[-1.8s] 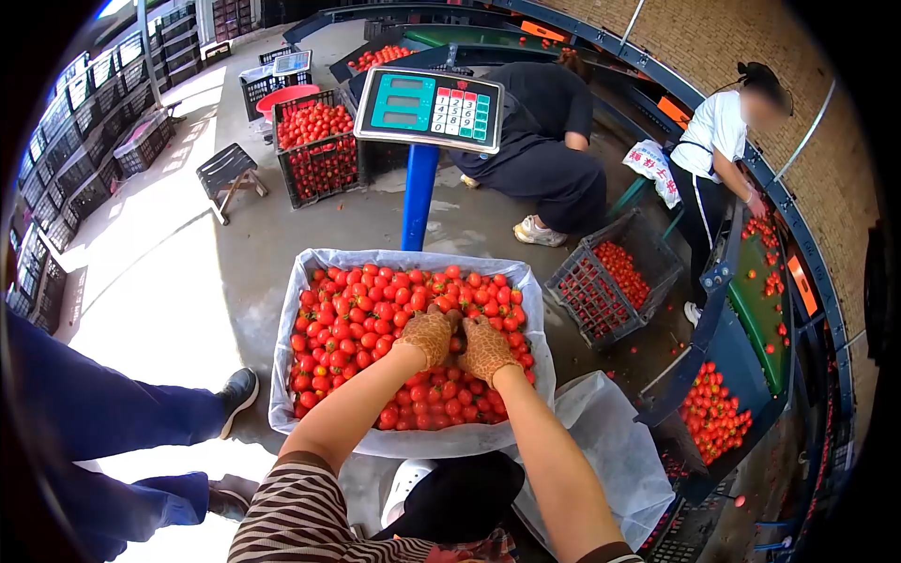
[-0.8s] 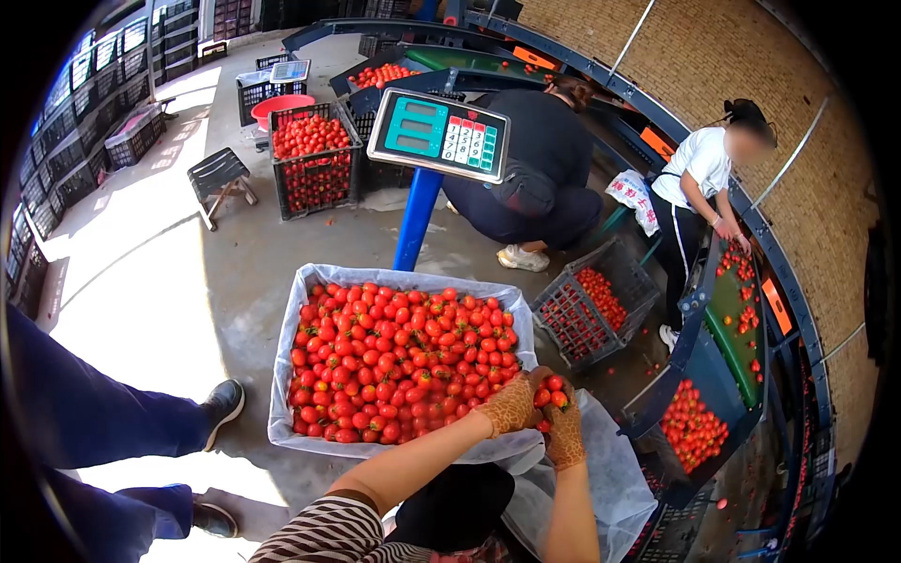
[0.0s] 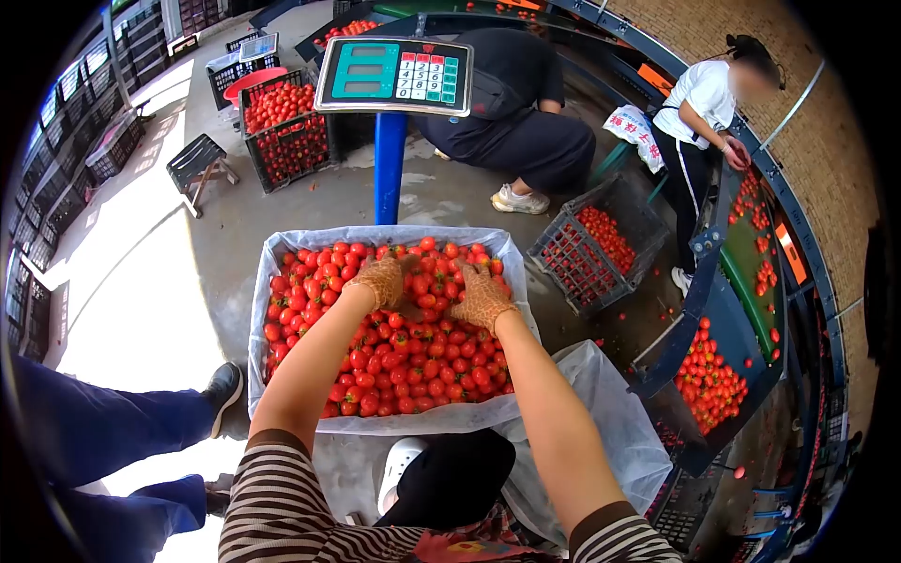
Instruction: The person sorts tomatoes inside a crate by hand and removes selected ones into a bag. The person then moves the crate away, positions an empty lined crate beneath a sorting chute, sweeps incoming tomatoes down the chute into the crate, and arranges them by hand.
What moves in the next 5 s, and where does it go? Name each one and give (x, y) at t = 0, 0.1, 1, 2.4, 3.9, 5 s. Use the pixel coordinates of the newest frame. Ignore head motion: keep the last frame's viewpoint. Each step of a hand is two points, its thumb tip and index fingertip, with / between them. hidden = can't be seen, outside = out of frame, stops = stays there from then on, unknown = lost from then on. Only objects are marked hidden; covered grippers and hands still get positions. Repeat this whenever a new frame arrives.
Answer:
handful of red tomatoes: (429, 286) (434, 292) (568, 455) hidden hidden hidden
left hand: (416, 319)/(413, 256) (419, 324)/(423, 265) (530, 396)/(539, 329) (583, 456)/(611, 417) (573, 435)/(591, 405) (473, 400)/(469, 370)
right hand: (449, 318)/(461, 259) (445, 322)/(451, 266) (582, 413)/(619, 379) (601, 434)/(613, 415) (587, 449)/(602, 418) (540, 343)/(531, 341)

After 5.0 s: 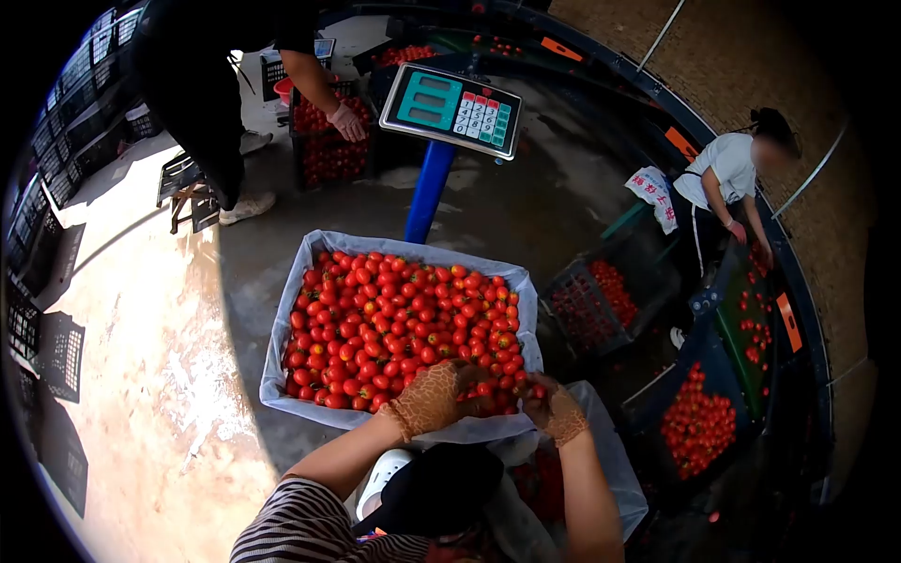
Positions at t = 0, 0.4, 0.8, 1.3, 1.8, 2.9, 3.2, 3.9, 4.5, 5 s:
handful of red tomatoes: hidden hidden (420, 362) (402, 327) (553, 402) hidden hidden hidden hidden hidden
handful of red tomatoes: hidden hidden hidden hidden hidden (465, 328) (470, 328) (553, 465) hidden hidden
left hand: (484, 406)/(484, 380) (373, 393)/(364, 329) (404, 386)/(413, 323) (399, 356)/(410, 312) (545, 436)/(562, 399) (460, 363)/(472, 309) (469, 361)/(476, 307) (481, 307)/(483, 302) (478, 312)/(480, 302) (493, 343)/(497, 337)
right hand: (545, 369)/(537, 367) (506, 388)/(525, 341) (433, 388)/(455, 335) (416, 353)/(426, 327) (551, 413)/(568, 398) (469, 354)/(477, 314) (474, 348)/(485, 316) (570, 451)/(579, 437) (512, 304)/(512, 297) (529, 330)/(529, 329)

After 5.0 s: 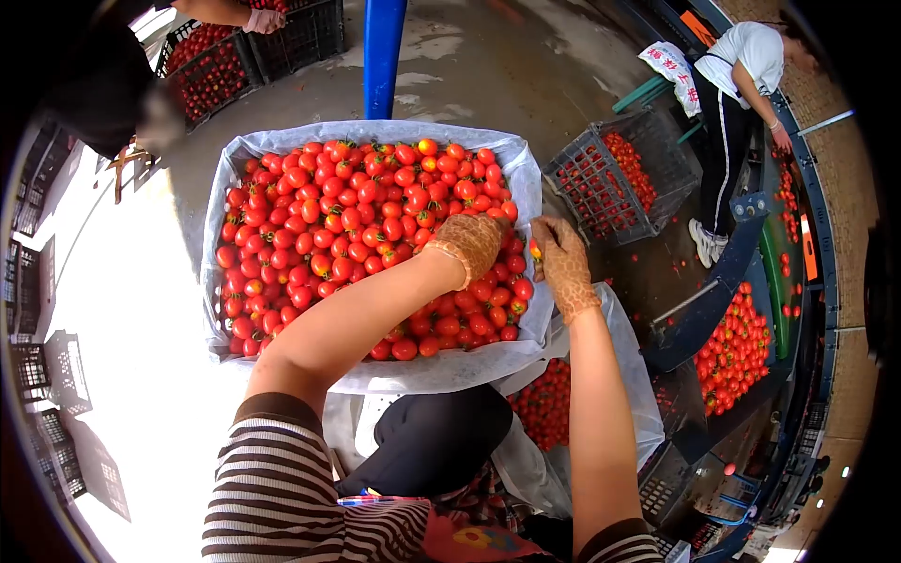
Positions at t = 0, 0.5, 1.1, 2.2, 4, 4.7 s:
few small red tomatoes: (536, 253) (533, 329) (580, 422) (551, 314) (560, 333) hidden
left hand: (482, 244)/(489, 233) (489, 266)/(492, 258) (460, 173)/(461, 156) (472, 218)/(466, 193) (330, 165)/(337, 164) (448, 349)/(452, 316)
right hand: (532, 225)/(533, 222) (552, 299)/(540, 301) (600, 409)/(586, 407) (565, 292)/(557, 290) (539, 318)/(538, 312) (468, 323)/(428, 314)

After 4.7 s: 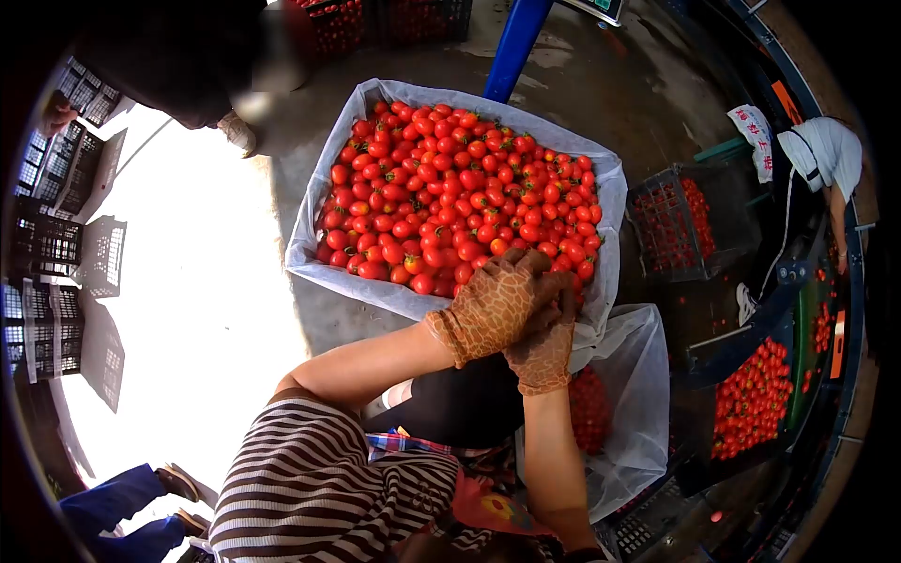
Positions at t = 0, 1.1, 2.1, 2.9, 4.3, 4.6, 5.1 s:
left hand: (539, 293)/(550, 266) (430, 259)/(420, 243) (358, 200)/(376, 189) (363, 224)/(363, 227) (398, 277)/(408, 257) (411, 265)/(422, 245) (485, 151)/(485, 140)
right hand: (560, 276)/(527, 264) (542, 286)/(514, 278) (596, 285)/(581, 279) (576, 305)/(562, 301) (547, 338)/(556, 320) (499, 258)/(510, 240) (534, 243)/(536, 234)

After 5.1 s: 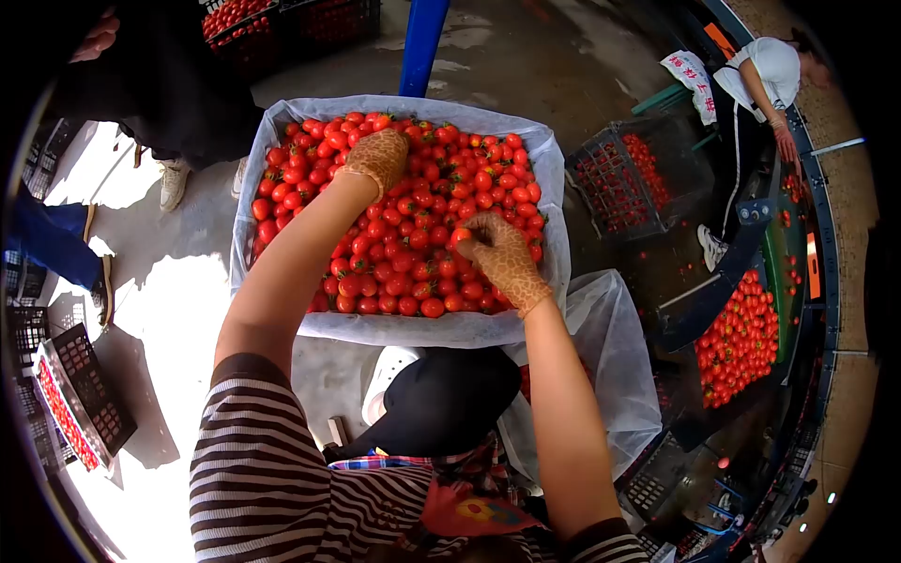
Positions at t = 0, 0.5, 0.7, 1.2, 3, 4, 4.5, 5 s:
small red tomato: hidden hidden hidden hidden hidden hidden (638, 271) (588, 364)
left hand: (403, 153)/(402, 141) (466, 119)/(461, 122) (474, 148)/(473, 145) (471, 124)/(476, 130) (438, 306)/(445, 292) (385, 251)/(390, 233) (364, 286)/(361, 271) (482, 318)/(480, 290)
right hand: (469, 242)/(470, 230) (509, 179)/(509, 176) (532, 214)/(531, 210) (530, 232)/(529, 218) (551, 432)/(556, 429) (592, 369)/(578, 356) (661, 256)/(649, 254) (604, 349)/(586, 335)

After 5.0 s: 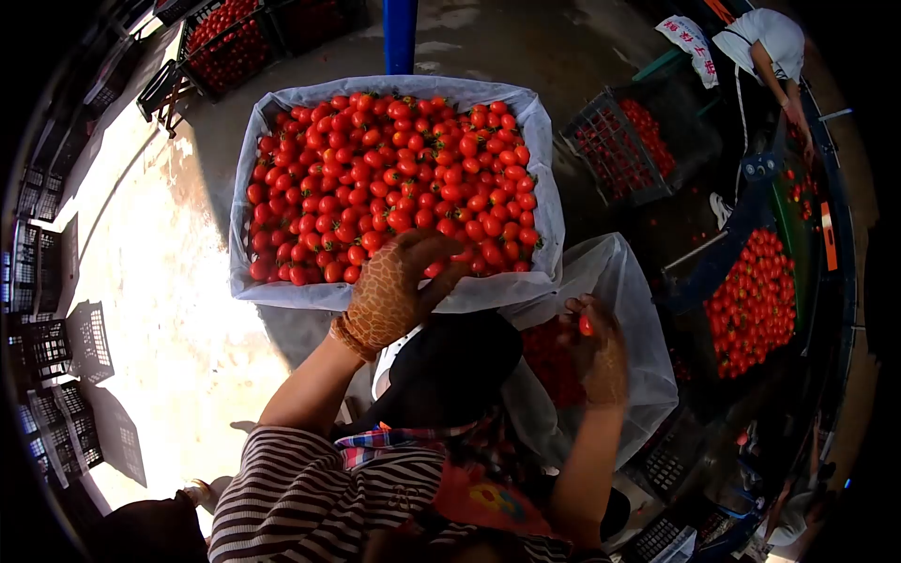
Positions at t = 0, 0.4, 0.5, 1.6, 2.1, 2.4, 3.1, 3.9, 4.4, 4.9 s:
lined crate full of tomatoes: (394, 190) (388, 192) (385, 191) (408, 203) (401, 223) (439, 192) (465, 177) (465, 177) (465, 177) hidden
mostly empty crate with white liner: (586, 355) (586, 355) (586, 355) (586, 355) (586, 355) (586, 355) (586, 355) (586, 355) (659, 348) (620, 351)
orange-red tomato: hidden hidden hidden hidden hidden hidden (628, 173) (720, 431) hidden hidden
left hand: (459, 272)/(454, 244) (252, 237)/(240, 233) (256, 234)/(248, 234) (242, 256)/(238, 249) (228, 236)/(206, 228) (375, 136)/(362, 119) (632, 182)/(626, 175) (691, 399)/(689, 388) (652, 367)/(658, 365) (649, 369)/(654, 381)
right hand: (601, 307)/(582, 295) (539, 245)/(554, 243) (534, 241)/(550, 239) (540, 237)/(543, 228) (527, 269)/(525, 277) (533, 267)/(527, 269) (718, 265)/(704, 261) (728, 430)/(719, 429) (688, 395)/(699, 382) (671, 380)/(675, 371)

